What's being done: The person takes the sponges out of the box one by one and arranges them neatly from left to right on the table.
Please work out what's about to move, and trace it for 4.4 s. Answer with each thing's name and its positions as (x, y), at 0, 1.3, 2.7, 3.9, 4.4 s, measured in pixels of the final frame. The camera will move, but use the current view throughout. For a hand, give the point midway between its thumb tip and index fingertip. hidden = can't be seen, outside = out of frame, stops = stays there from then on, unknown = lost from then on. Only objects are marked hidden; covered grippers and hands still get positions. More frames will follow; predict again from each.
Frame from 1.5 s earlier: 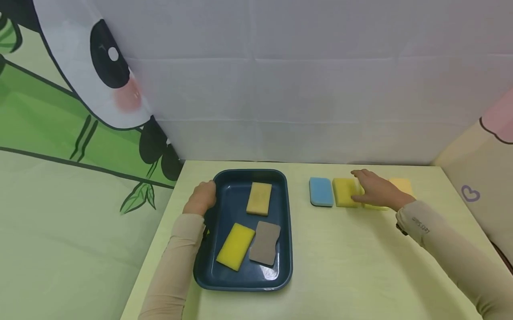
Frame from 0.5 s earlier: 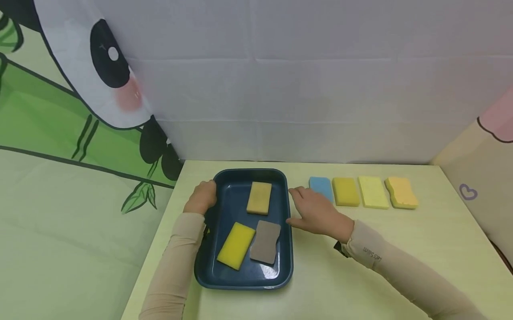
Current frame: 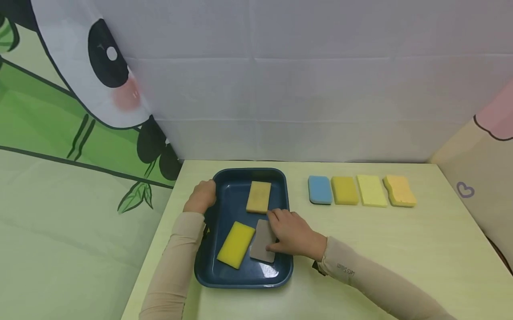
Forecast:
gray wavy-edged sponge: (265, 241) (268, 238) (311, 220) (329, 220) (329, 220)
right hand: (260, 229) (254, 237) (298, 218) (316, 218) (315, 218)

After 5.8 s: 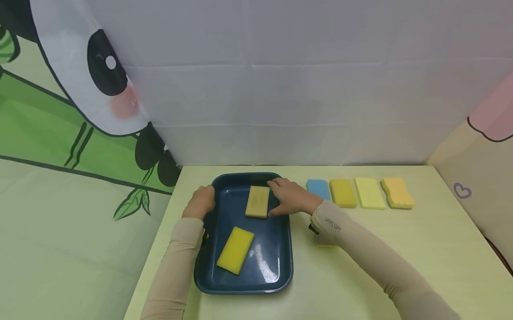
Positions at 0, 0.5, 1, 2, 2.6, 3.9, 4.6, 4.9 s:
tan rectangular sponge: (257, 202) (257, 202) (254, 207) (252, 212) (266, 214) (343, 236) (345, 243) (345, 244)
right hand: (261, 197) (244, 197) (238, 204) (235, 209) (252, 212) (331, 233) (334, 240) (332, 242)

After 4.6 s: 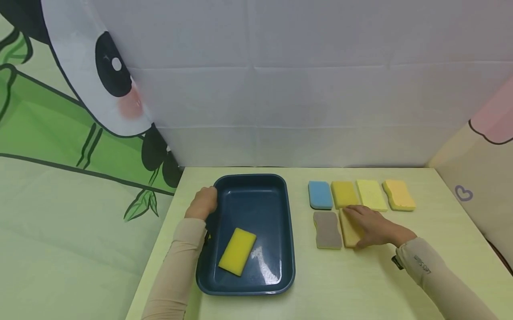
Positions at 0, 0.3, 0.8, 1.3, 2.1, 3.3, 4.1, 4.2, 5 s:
right hand: (341, 226) (340, 227) (339, 222) (325, 204) (271, 209) (231, 240) (231, 247) (231, 247) (231, 243)

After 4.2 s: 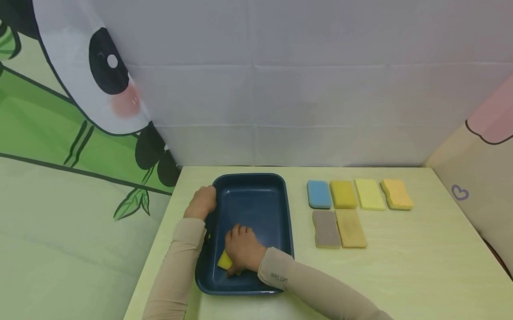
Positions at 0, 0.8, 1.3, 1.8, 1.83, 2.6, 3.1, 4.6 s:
large bright yellow sponge: (236, 250) (235, 246) (236, 245) (241, 244) (241, 243) (247, 240) (255, 236) (269, 231)
right hand: (221, 252) (222, 248) (221, 246) (225, 246) (225, 246) (231, 243) (238, 240) (253, 234)

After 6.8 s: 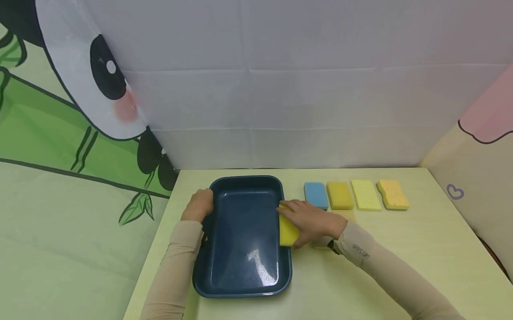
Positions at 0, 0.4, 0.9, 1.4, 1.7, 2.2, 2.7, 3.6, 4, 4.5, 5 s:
large bright yellow sponge: (292, 225) (298, 224) (302, 223) (307, 223) (310, 222) (317, 222) (323, 217) (333, 207) (338, 205) (343, 207) (348, 212)
right hand: (277, 227) (282, 225) (287, 224) (293, 223) (296, 222) (302, 222) (309, 217) (319, 209) (325, 207) (330, 208) (334, 212)

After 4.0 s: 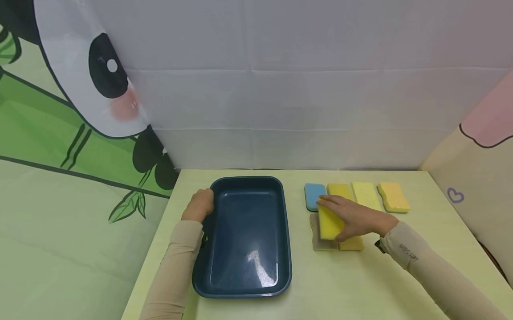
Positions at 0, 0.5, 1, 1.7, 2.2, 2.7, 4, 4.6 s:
large bright yellow sponge: (332, 220) (337, 222) (342, 227) (347, 235) (355, 236) (363, 238) (376, 249) (372, 258)
right hand: (318, 220) (323, 221) (327, 226) (333, 234) (340, 236) (348, 237) (361, 247) (357, 257)

